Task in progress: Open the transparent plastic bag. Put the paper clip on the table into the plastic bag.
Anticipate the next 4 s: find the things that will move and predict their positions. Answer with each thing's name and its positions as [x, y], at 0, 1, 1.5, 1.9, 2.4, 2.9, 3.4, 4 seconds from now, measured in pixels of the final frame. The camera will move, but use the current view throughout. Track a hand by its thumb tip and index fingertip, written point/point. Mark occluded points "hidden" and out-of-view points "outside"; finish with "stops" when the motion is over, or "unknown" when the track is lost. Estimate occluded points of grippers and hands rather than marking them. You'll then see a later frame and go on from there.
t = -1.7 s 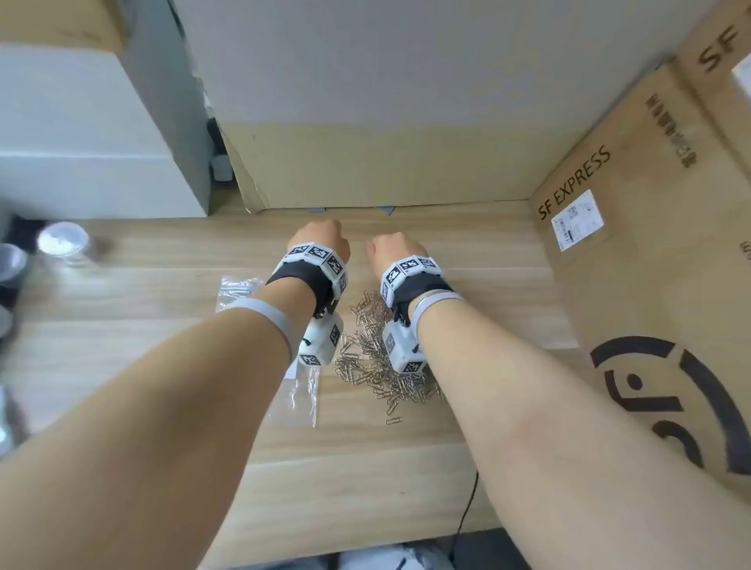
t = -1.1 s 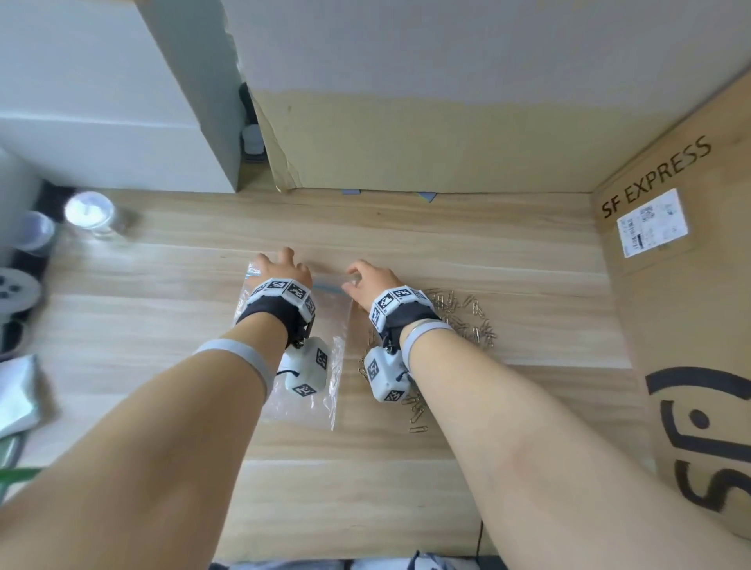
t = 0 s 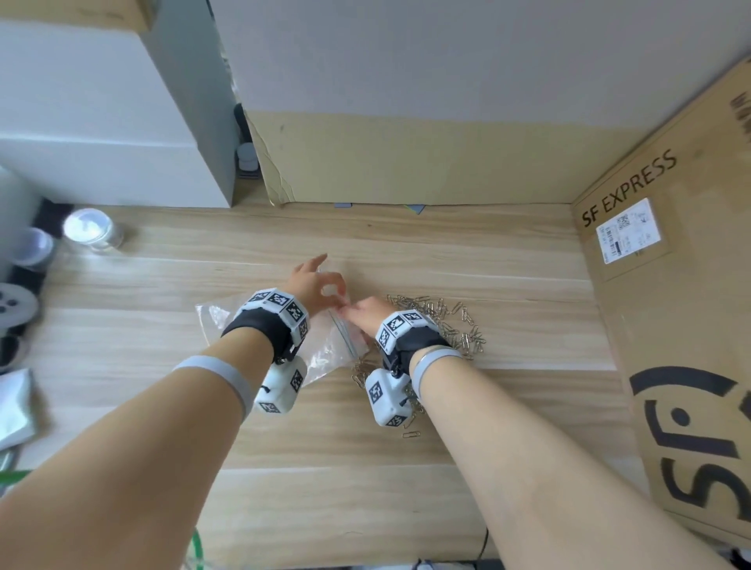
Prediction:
transparent zip plastic bag: [299, 341] [312, 331] [316, 333] [316, 335] [317, 335] [311, 337] stops
pile of metal paper clips: [432, 331] [432, 331] [418, 359] [413, 350] [371, 314] [400, 359] [394, 345] [370, 317]
left hand: [347, 305]/[344, 298] [342, 333]/[339, 309] [352, 353]/[348, 316] [351, 350]/[347, 319] [353, 350]/[345, 323] [342, 341]/[325, 320] [342, 343]/[328, 321] [340, 348]/[331, 325]
right hand: [334, 305]/[349, 330] [410, 373]/[420, 308] [411, 359]/[405, 328] [417, 342]/[408, 330] [357, 318]/[349, 316] [391, 334]/[391, 299] [401, 344]/[388, 330] [365, 324]/[358, 322]

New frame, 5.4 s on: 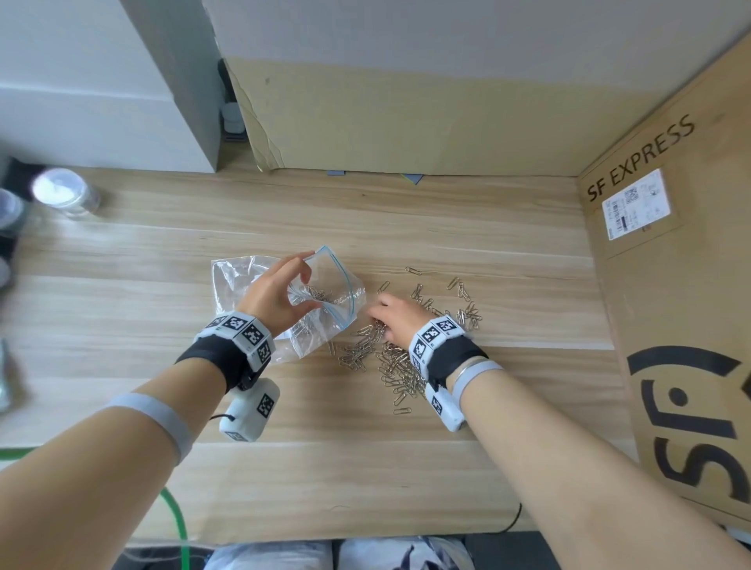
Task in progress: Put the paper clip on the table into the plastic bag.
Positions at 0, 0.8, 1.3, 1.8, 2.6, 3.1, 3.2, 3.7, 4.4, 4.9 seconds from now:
pile of metal paper clips: [387, 335] [329, 288] [408, 341] [403, 346] [396, 336] [392, 331] [392, 330] [371, 284] [385, 338] [380, 337]
right hand: [388, 331]/[366, 312] [327, 298]/[316, 284] [448, 305]/[446, 282] [419, 347]/[425, 367] [402, 368]/[403, 301] [403, 337]/[392, 313] [401, 336]/[394, 317] [368, 291]/[362, 277] [400, 274]/[390, 263] [365, 339]/[371, 292]

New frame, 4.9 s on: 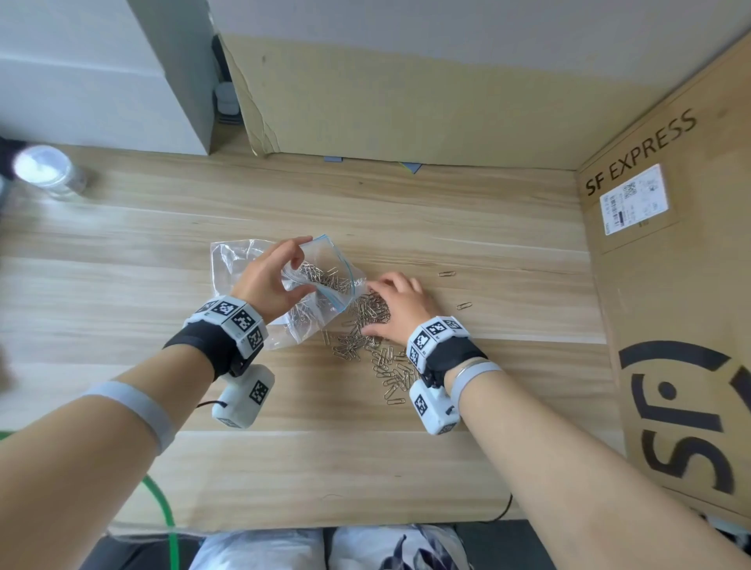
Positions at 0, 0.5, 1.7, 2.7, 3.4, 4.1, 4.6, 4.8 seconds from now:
transparent zip plastic bag: [287, 290] [281, 288] [279, 287] [271, 286] [284, 289] stops
pile of metal paper clips: [375, 327] [375, 331] [360, 330] [373, 347] [388, 347] [382, 338] [392, 301] [355, 273]
left hand: [312, 286]/[295, 272] [303, 285]/[287, 270] [305, 295]/[280, 287] [293, 282]/[266, 282] [311, 289]/[292, 284] [317, 293]/[296, 289] [320, 299]/[305, 293] [321, 303]/[310, 295]
right hand: [361, 329]/[367, 282] [373, 328]/[364, 311] [369, 264]/[354, 267] [364, 323]/[356, 314] [379, 365]/[364, 307] [392, 328]/[382, 317] [395, 307]/[391, 307] [356, 282]/[351, 280]

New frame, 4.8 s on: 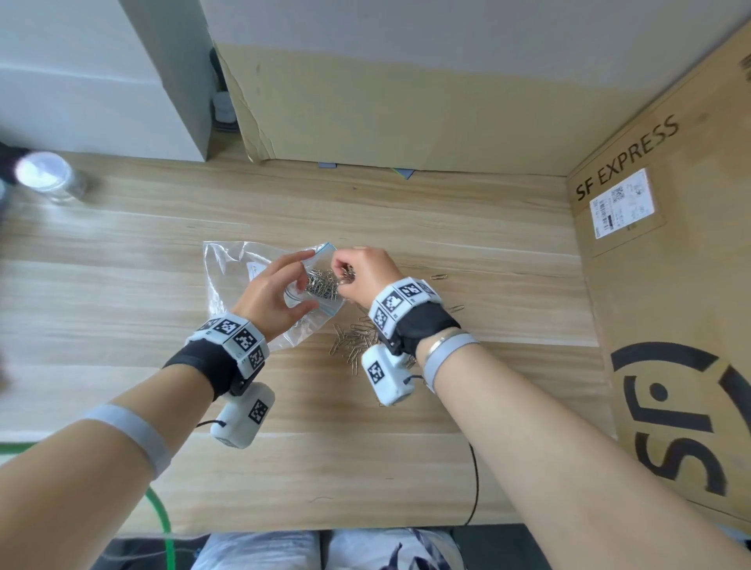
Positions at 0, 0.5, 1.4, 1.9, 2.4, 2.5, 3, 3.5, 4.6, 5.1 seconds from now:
pile of metal paper clips: [346, 275] [385, 340] [385, 340] [390, 342] [389, 337] [387, 335] [383, 333] [374, 331] [360, 338] [359, 338]
left hand: [312, 304]/[300, 295] [311, 301]/[297, 292] [319, 299]/[307, 294] [319, 299]/[308, 293] [319, 297]/[306, 291] [318, 298]/[304, 292] [316, 297]/[304, 291] [315, 297]/[303, 290] [311, 297]/[289, 281] [306, 293]/[290, 281]
right hand: [347, 284]/[341, 281] [412, 274]/[398, 265] [437, 317]/[429, 316] [427, 347]/[421, 364] [398, 380]/[382, 389] [391, 374]/[375, 379] [388, 364]/[395, 298] [381, 334]/[374, 325] [358, 267]/[345, 263] [359, 370]/[349, 312]

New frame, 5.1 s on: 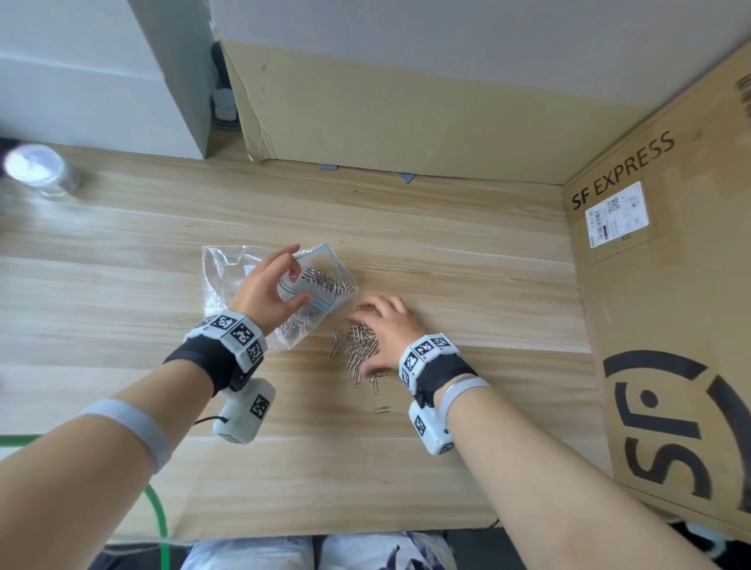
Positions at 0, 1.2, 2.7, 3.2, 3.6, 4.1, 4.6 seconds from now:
pile of metal paper clips: [360, 343] [331, 280] [363, 351] [364, 350] [375, 290] [368, 351] [361, 358]
left hand: [307, 296]/[292, 284] [311, 302]/[294, 287] [301, 304]/[278, 300] [302, 304]/[282, 299] [308, 313]/[296, 304] [309, 310]/[296, 300] [309, 307]/[295, 299]
right hand: [359, 374]/[349, 316] [328, 281]/[318, 278] [360, 367]/[362, 314] [378, 339]/[365, 341] [373, 292]/[363, 294] [375, 289]/[369, 293] [354, 354]/[340, 338]

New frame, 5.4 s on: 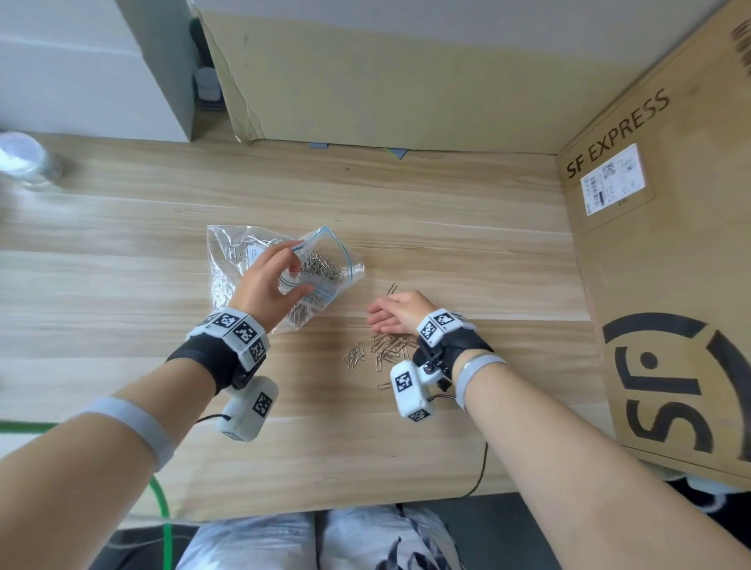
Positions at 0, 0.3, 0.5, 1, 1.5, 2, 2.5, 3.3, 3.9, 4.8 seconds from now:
pile of metal paper clips: [386, 346] [404, 310] [403, 309] [399, 317] [400, 320] [399, 315] [389, 314] [365, 256] [388, 315] [375, 317]
right hand: [376, 302]/[370, 313] [345, 328]/[334, 344] [357, 326]/[348, 343] [372, 349]/[364, 364] [405, 346]/[408, 373] [397, 337]/[413, 277] [389, 319]/[385, 307] [357, 264]/[348, 263] [385, 278]/[383, 268] [378, 314]/[368, 307]

